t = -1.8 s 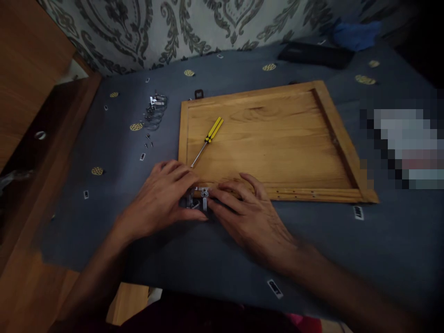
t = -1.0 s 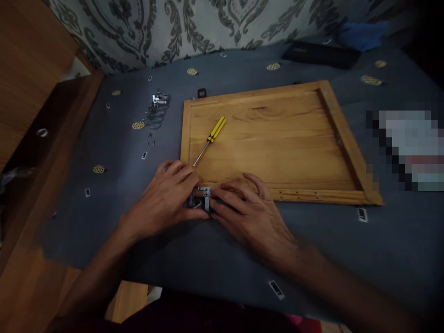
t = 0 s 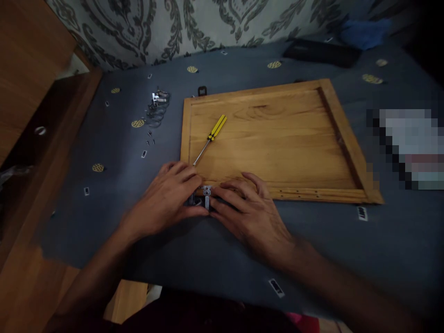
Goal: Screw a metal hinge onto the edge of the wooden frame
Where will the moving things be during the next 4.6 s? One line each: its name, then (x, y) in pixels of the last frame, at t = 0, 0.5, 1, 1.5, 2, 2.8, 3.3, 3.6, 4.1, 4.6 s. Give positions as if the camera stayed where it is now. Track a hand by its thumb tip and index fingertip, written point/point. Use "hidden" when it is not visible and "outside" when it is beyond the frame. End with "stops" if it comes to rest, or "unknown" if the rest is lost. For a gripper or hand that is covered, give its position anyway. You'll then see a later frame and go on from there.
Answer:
left hand: (209, 212)/(201, 191) (210, 212)/(200, 192) (208, 210)/(198, 192) (189, 167)/(186, 171) (172, 156)/(173, 159) (140, 138)/(149, 135) (143, 137)/(150, 135) (144, 137)/(153, 136) (149, 138)/(157, 134) (154, 140)/(158, 138)

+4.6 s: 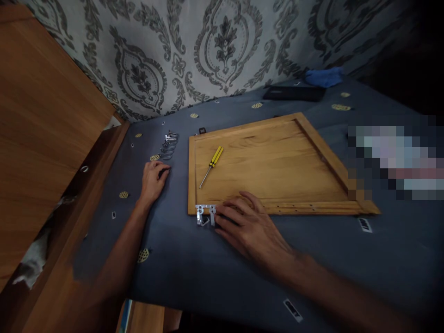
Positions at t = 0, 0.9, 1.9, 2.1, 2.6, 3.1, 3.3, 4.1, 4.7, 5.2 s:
small dark screw: hidden hidden (174, 173) (181, 174) (209, 203) hidden hidden hidden hidden hidden
left hand: (167, 170)/(171, 168) (171, 171)/(174, 170) (174, 173)/(173, 174) (179, 176)/(178, 176) (210, 204)/(207, 208) (212, 206)/(207, 210) (212, 207)/(206, 210) (216, 205)/(208, 210) (212, 218)/(210, 209) (207, 207)/(208, 214)

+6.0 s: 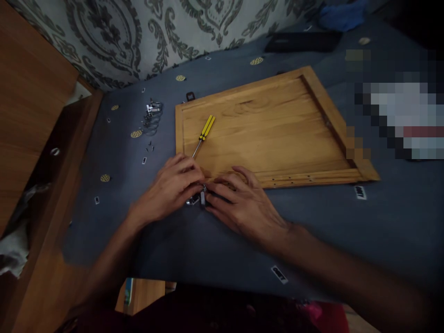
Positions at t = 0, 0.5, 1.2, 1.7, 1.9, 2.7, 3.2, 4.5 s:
left hand: (204, 184)/(201, 187) (203, 179)/(199, 184) (204, 201)/(201, 183) (206, 209)/(200, 186) (207, 208)/(200, 187) (208, 209)/(198, 189) (207, 208)/(198, 188) (145, 151)/(155, 151)

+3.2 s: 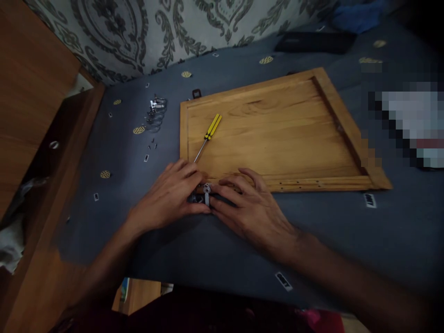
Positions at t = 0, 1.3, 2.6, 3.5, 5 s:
small dark screw: hidden hidden (155, 147) (165, 159) hidden
left hand: (210, 210)/(202, 188) (148, 148)/(158, 149) (150, 151)/(158, 150) (162, 160)/(165, 161) (158, 165)/(162, 165)

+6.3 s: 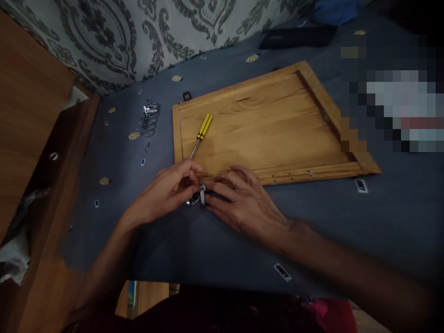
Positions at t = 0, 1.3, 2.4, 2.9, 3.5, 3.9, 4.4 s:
left hand: (200, 187)/(202, 176) (205, 186)/(205, 173) (208, 210)/(198, 187) (208, 206)/(196, 190) (207, 207)/(199, 190) stops
right hand: (205, 201)/(203, 198) (207, 202)/(206, 200) (205, 201)/(206, 201) (204, 201)/(205, 200) (206, 203)/(204, 202) (213, 151)/(203, 143) (201, 124)/(204, 125)

